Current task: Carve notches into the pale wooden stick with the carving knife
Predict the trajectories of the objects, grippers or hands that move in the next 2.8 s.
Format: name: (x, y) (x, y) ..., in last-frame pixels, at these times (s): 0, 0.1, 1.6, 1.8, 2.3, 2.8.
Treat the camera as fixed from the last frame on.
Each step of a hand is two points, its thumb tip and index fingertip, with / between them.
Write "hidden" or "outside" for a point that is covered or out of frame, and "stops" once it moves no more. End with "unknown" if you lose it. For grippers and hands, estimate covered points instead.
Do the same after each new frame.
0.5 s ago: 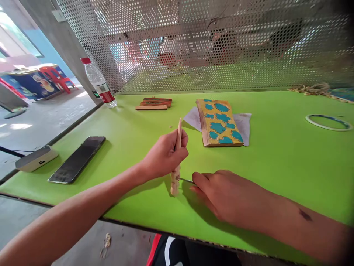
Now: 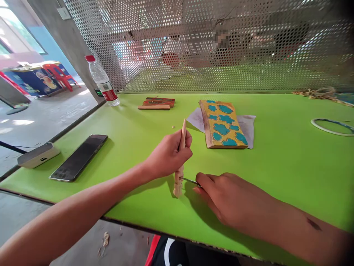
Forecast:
pale notched wooden stick: (181, 159) (181, 160) (182, 148) (179, 144) (179, 145) (183, 148)
carving knife with red handle: (199, 185) (199, 186) (212, 175) (213, 172) (210, 173) (213, 175)
left hand: (187, 153)/(186, 149) (187, 153)/(186, 149) (194, 144)/(181, 145) (192, 141)/(178, 143) (192, 142)/(185, 146) (194, 148)/(189, 151)
right hand: (198, 188)/(203, 196) (198, 188)/(203, 196) (204, 176)/(216, 188) (209, 172)/(216, 184) (206, 172)/(213, 183) (210, 174)/(216, 184)

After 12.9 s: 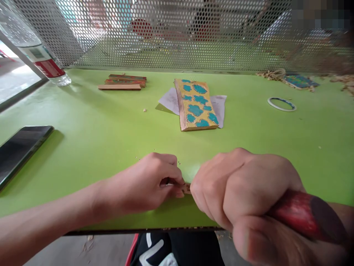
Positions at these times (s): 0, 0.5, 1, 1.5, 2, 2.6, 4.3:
carving knife with red handle: hidden (258, 178) (258, 172) (258, 165) (263, 181) (270, 202) (238, 140)
left hand: (173, 186)/(172, 201) (176, 187)/(179, 195) (177, 189)/(178, 193) (176, 190)/(182, 197) (174, 186)/(176, 196) (174, 187)/(175, 199) (177, 188)/(180, 194)

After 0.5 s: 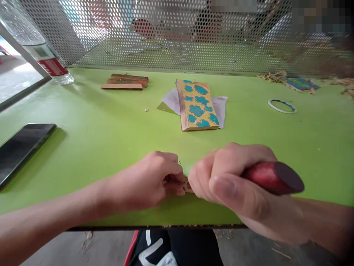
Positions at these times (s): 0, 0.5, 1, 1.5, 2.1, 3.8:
carving knife with red handle: (257, 176) (257, 170) (257, 164) (262, 178) (269, 198) (239, 139)

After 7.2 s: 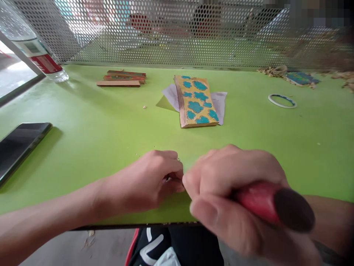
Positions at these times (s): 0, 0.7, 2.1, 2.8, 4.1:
left hand: (172, 183)/(172, 193) (174, 183)/(179, 190) (173, 182)/(171, 193) (176, 184)/(176, 189) (172, 183)/(173, 193)

